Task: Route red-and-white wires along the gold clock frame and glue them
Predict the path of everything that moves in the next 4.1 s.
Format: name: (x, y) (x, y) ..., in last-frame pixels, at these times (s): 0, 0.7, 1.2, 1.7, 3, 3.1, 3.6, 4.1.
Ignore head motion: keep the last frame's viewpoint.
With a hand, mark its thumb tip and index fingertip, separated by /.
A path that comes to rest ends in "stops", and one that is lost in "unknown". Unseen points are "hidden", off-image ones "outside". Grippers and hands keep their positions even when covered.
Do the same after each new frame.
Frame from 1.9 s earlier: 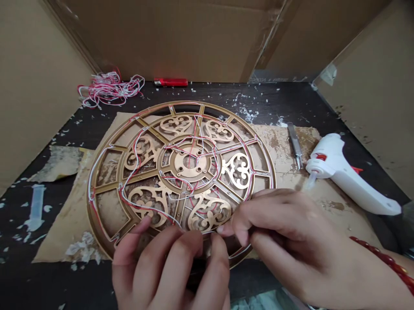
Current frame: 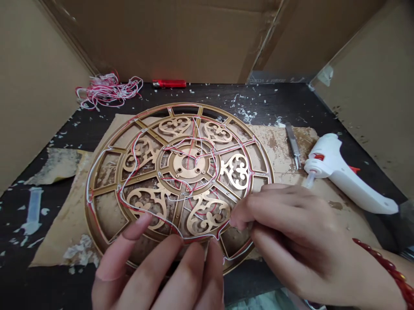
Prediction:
right hand: (256, 221)/(240, 238) (275, 200)/(255, 219) (257, 212)/(243, 223) (266, 200)/(250, 207) (249, 225)/(226, 225) (248, 228)/(229, 231) (246, 228)/(228, 238) (239, 234)/(230, 244)

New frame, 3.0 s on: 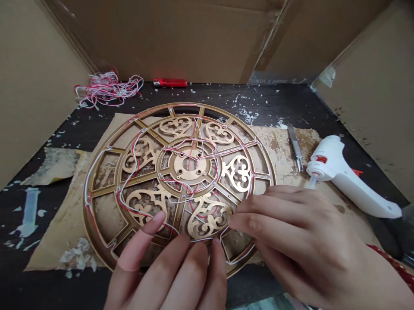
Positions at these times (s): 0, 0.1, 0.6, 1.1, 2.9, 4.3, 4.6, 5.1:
metal tweezers: (296, 147) (296, 147) (296, 147) (296, 147) (297, 149) (382, 46) hidden hidden
red-and-white wire strand: (174, 229) (174, 229) (175, 230) (176, 231) (165, 227) (163, 237) (165, 233) (169, 229)
left hand: (206, 268)/(222, 249) (203, 268)/(223, 250) (207, 265)/(225, 254) (208, 266)/(224, 257) (187, 272)/(192, 309) (171, 274)/(195, 299) (183, 278)/(189, 306) (180, 275)/outside
right hand: (252, 229)/(228, 228) (252, 232)/(231, 235) (249, 232)/(230, 242) (242, 238)/(232, 248) (295, 133)/(310, 143) (407, 71)/(339, 42) outside/(396, 58) (251, 260)/(271, 264)

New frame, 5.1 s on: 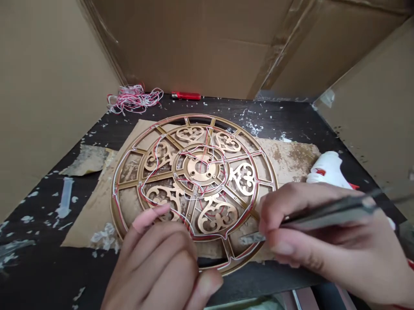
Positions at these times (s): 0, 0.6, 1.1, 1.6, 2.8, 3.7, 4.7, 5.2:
metal tweezers: (320, 219) (282, 276) (282, 266) hidden (292, 239) (290, 257) (290, 262) (231, 245)
red-and-white wire strand: (184, 220) (183, 209) (183, 206) (182, 211) (184, 219) (183, 212) (185, 218) (183, 210)
left hand: (195, 257)/(197, 287) (191, 241)/(206, 242) (188, 237)/(205, 228) (205, 257)/(204, 252) (172, 255)/(186, 262) (205, 250)/(218, 243) (215, 257)/(223, 254) (196, 240)/(216, 237)
right hand: (256, 241)/(272, 243) (235, 244)/(245, 270) (234, 240)/(259, 276) unknown

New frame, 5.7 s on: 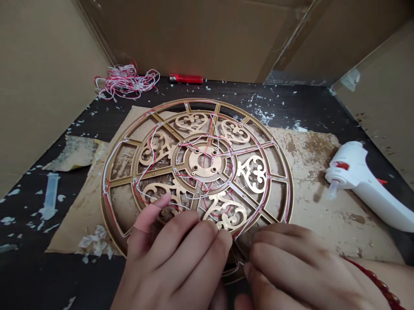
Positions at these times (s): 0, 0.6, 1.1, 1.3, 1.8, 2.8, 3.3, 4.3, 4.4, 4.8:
metal tweezers: (239, 254) (304, 276) (309, 272) (309, 277) (311, 284) (325, 284) stops
red-and-white wire strand: (185, 207) (180, 204) (183, 202) (183, 201) (184, 213) (178, 213) (180, 213) stops
left hand: (214, 257)/(232, 241) (215, 254)/(225, 232) (211, 254)/(233, 242) (206, 248)/(226, 239) (210, 255)/(217, 264) (204, 264)/(233, 247) (191, 275)/(230, 248) (195, 272)/(229, 247) (207, 279)/(228, 248) (202, 283)/(226, 250)
right hand: (242, 281)/(246, 288) (245, 237)/(258, 282) (248, 231)/(247, 267) (248, 239)/(245, 274) (243, 242)/(266, 291) (246, 241)/(233, 254) (246, 239)/(240, 261) (241, 242)/(242, 257) (236, 243)/(242, 255) (233, 248)/(243, 255)

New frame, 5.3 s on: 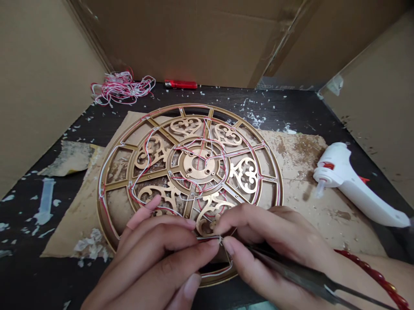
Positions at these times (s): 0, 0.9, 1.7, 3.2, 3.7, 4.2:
metal tweezers: (305, 277) (303, 282) (298, 282) (229, 249) (316, 265) (327, 243)
red-and-white wire strand: (178, 214) (178, 213) (183, 222) (181, 218) (179, 219) (177, 217)
left hand: (177, 272)/(215, 247) (182, 273)/(214, 251) (184, 259)/(200, 249) (202, 259)/(221, 244) (209, 253)/(225, 246) (218, 265)/(232, 250)
right hand: (228, 245)/(218, 245) (234, 244)/(228, 257) (225, 251)/(233, 276) (236, 289)/(246, 293) (246, 241)/(264, 281) (252, 213)/(252, 247)

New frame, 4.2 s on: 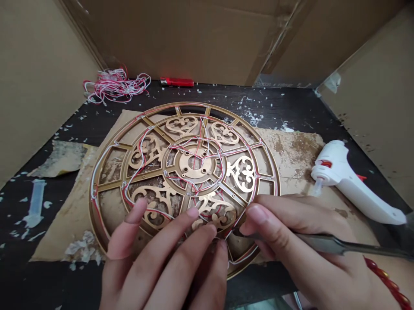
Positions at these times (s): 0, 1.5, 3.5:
metal tweezers: (323, 244) (317, 254) hidden
red-and-white wire strand: (171, 218) (179, 224) (172, 229)
left hand: (214, 266)/(228, 251) (211, 267)/(229, 261) (204, 265)/(212, 273)
right hand: (248, 213)/(248, 248) (238, 223)/(272, 264) unknown

